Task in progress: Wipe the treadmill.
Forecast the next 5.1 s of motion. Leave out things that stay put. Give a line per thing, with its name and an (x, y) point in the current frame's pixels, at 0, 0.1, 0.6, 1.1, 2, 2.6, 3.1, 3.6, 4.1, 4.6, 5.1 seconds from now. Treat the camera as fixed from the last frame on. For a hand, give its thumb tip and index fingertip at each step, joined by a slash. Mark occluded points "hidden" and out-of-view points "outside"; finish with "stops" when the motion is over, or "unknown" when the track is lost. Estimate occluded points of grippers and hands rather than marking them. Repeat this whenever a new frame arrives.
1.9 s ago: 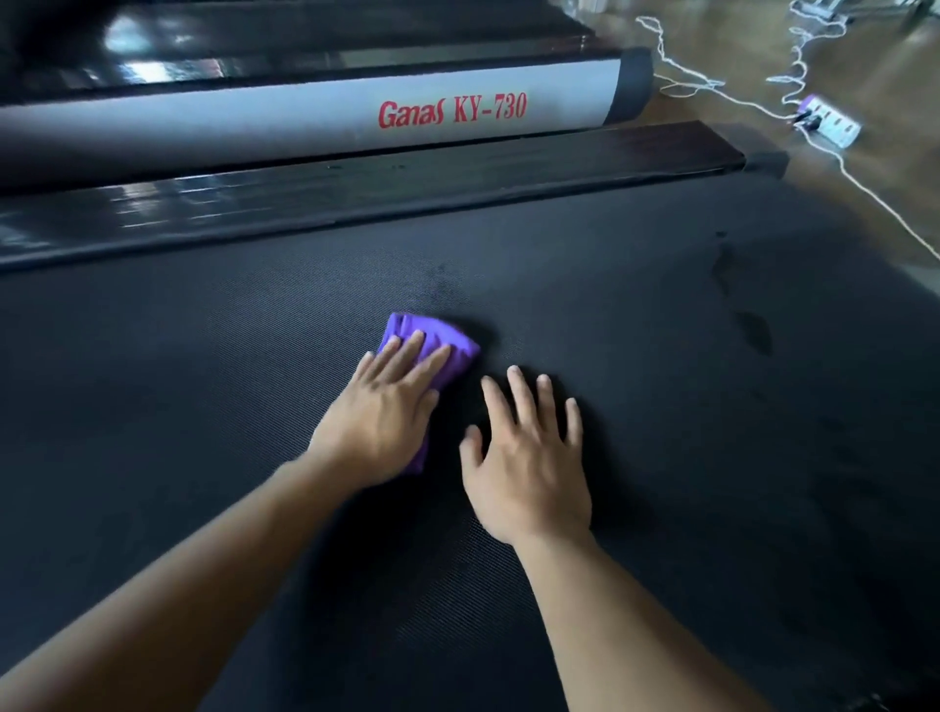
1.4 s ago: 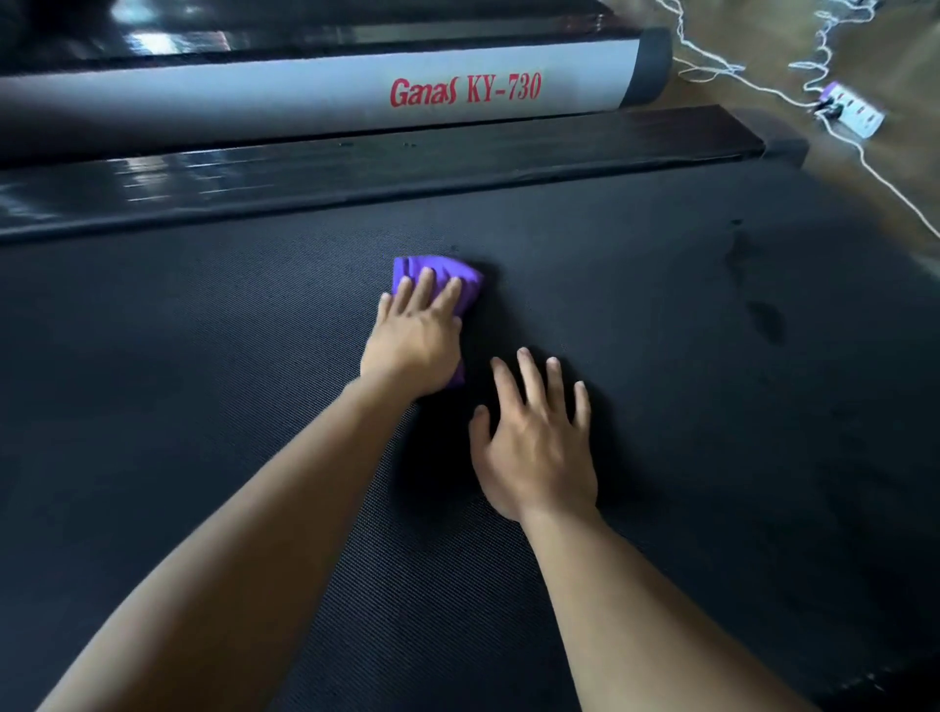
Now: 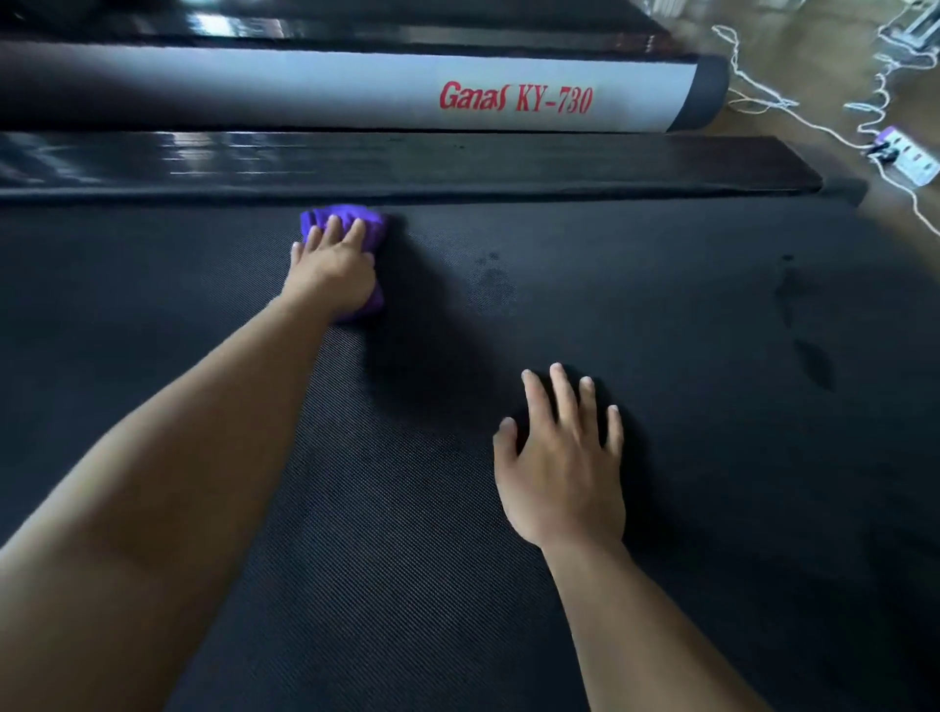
purple cleaning cloth: (342, 254) (379, 243) (337, 360) (423, 363) (393, 433) (394, 285) (316, 294) (484, 279) (313, 282) (319, 445) (375, 380)
left hand: (365, 255)/(354, 220) (405, 245)/(396, 212) (351, 370)/(359, 322) (443, 380)/(449, 327) (414, 452)/(432, 391) (418, 292)/(416, 252) (335, 296)/(334, 256) (496, 293)/(510, 256) (333, 287)/(332, 249) (332, 472)/(362, 404) (395, 393)/(398, 338)

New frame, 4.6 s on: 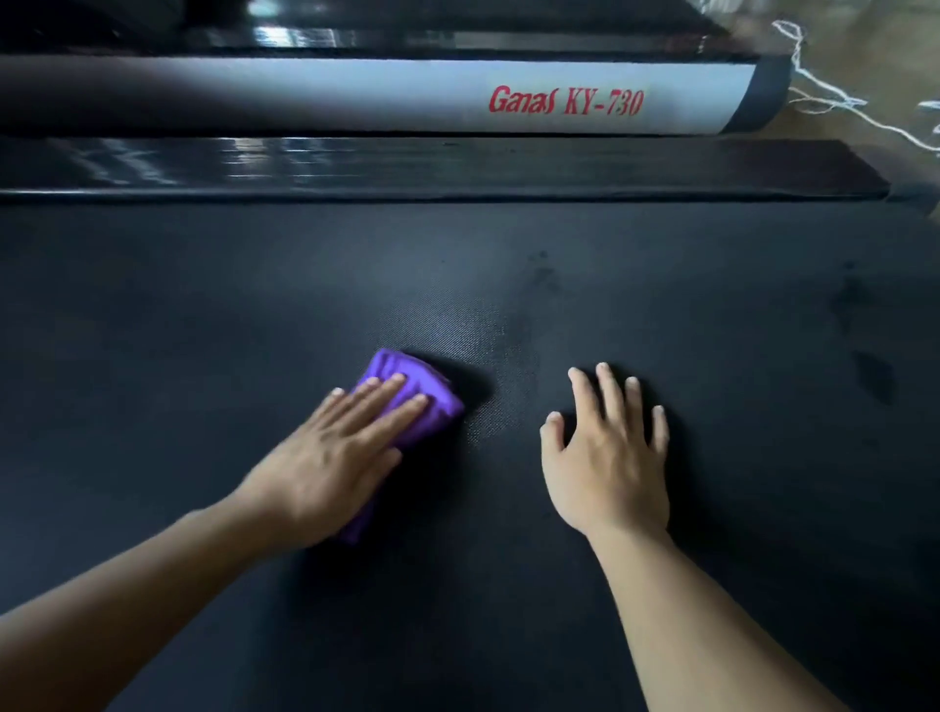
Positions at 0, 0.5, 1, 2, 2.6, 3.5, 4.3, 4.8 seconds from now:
purple cleaning cloth: (382, 427) (429, 371) (252, 397) (357, 447) (286, 501) (421, 473) (482, 420) (466, 451)
left hand: (393, 452)/(420, 392) (448, 384)/(451, 333) (280, 400)/(272, 351) (384, 453)/(374, 395) (322, 500)/(308, 438) (456, 477)/(438, 416) (515, 427)/(500, 372) (495, 461)/(489, 401)
right hand: (559, 416)/(579, 373) (557, 420)/(579, 375) (557, 419)/(579, 374) (565, 415)/(576, 371) (635, 503)/(620, 447) (710, 571)/(682, 514) (715, 564)/(698, 497) (715, 561)/(696, 495)

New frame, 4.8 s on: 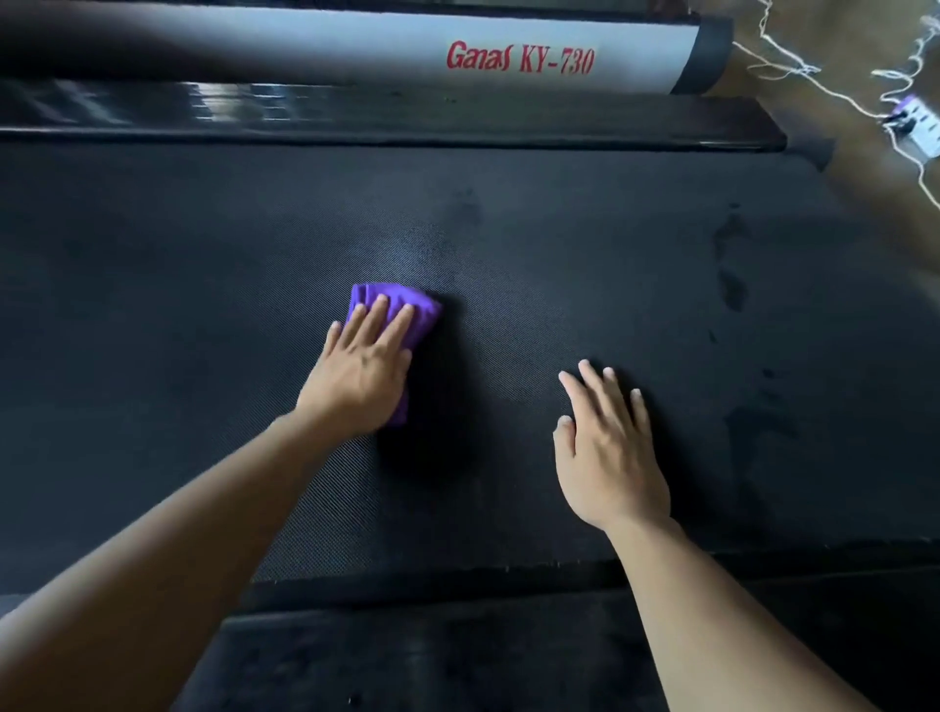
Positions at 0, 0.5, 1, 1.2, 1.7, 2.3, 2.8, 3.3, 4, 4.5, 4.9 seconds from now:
purple cleaning cloth: (383, 342) (445, 429) (456, 390) (398, 474) (474, 434) (333, 460) (502, 447) (436, 456) (485, 457) (648, 445) (617, 479)
left hand: (406, 348)/(405, 304) (462, 454)/(476, 396) (479, 403)/(474, 350) (415, 496)/(425, 429) (503, 450)/(497, 388) (367, 467)/(354, 403) (548, 454)/(523, 390) (463, 466)/(451, 403) (513, 467)/(503, 405) (685, 463)/(673, 395) (640, 513)/(641, 438)
right hand: (569, 417)/(567, 376) (569, 420)/(568, 377) (568, 420)/(569, 375) (567, 419)/(568, 375) (568, 420)/(569, 374) (570, 420)/(560, 379) (801, 496)/(802, 454) (813, 515)/(821, 470) (817, 523)/(817, 467) stops

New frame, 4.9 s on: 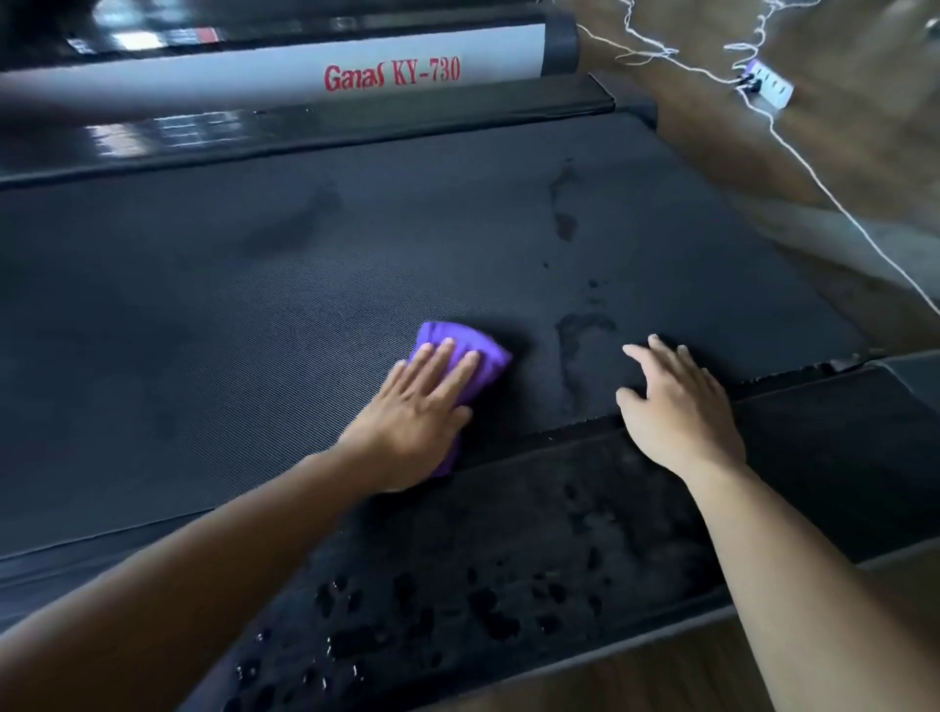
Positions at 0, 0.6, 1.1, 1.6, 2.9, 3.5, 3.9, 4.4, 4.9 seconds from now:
purple cleaning cloth: (448, 385) (504, 356) (341, 364) (402, 384) (473, 276) (465, 271) (547, 340) (516, 291) (497, 353)
left hand: (467, 407)/(467, 348) (525, 370)/(523, 317) (366, 367)/(357, 320) (419, 401)/(429, 347) (493, 284)/(492, 247) (484, 276)/(483, 242) (562, 356)/(575, 311) (540, 295)/(535, 256) (515, 369)/(518, 324)

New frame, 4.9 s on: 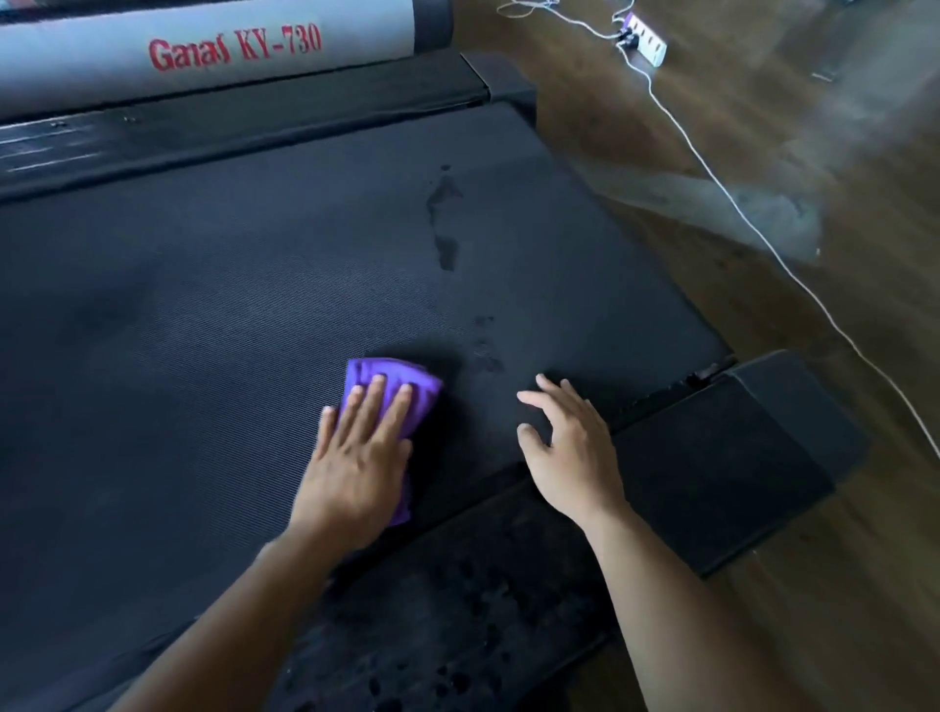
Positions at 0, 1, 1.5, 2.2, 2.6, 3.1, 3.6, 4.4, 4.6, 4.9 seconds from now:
purple cleaning cloth: (382, 427) (401, 377) (497, 366) (497, 379) (390, 326) (430, 389) (447, 318) (170, 362) (156, 338) (151, 294)
left hand: (402, 445)/(403, 387) (420, 388)/(418, 341) (520, 382)/(512, 335) (518, 394)/(510, 346) (415, 327)/(395, 286) (443, 409)/(444, 359) (470, 327)/(461, 284) (192, 358)/(170, 319) (182, 331)/(155, 298) (176, 287)/(151, 256)
right hand: (525, 427)/(519, 396) (566, 338)/(580, 304) (569, 336)/(579, 303) (569, 335)/(580, 303) (569, 334)/(580, 303) (569, 335)/(579, 304) (567, 339)/(579, 307) (377, 320)/(391, 301) (327, 308)/(339, 283) (320, 304)/(328, 270)

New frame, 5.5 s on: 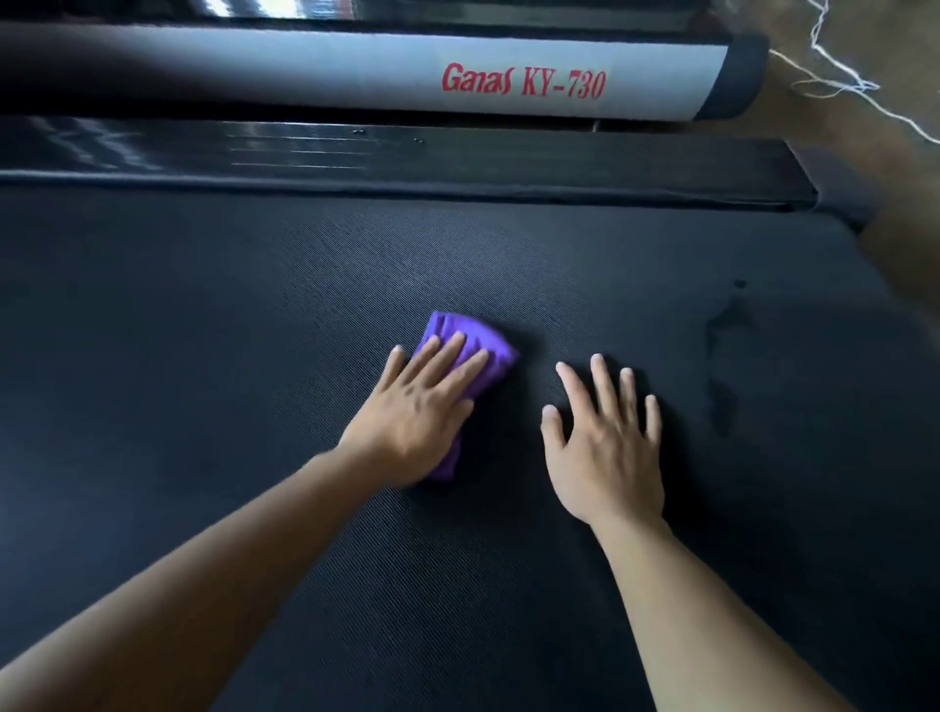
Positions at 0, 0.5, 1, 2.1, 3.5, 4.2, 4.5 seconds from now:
purple cleaning cloth: (451, 380) (367, 252) (394, 319) (408, 246) (402, 292) (409, 295) (488, 244)
left hand: (470, 399)/(481, 350) (392, 252)/(384, 219) (402, 329)/(413, 287) (431, 250)/(423, 215) (418, 302)/(424, 264) (424, 302)/(431, 264) (511, 247)/(509, 215)

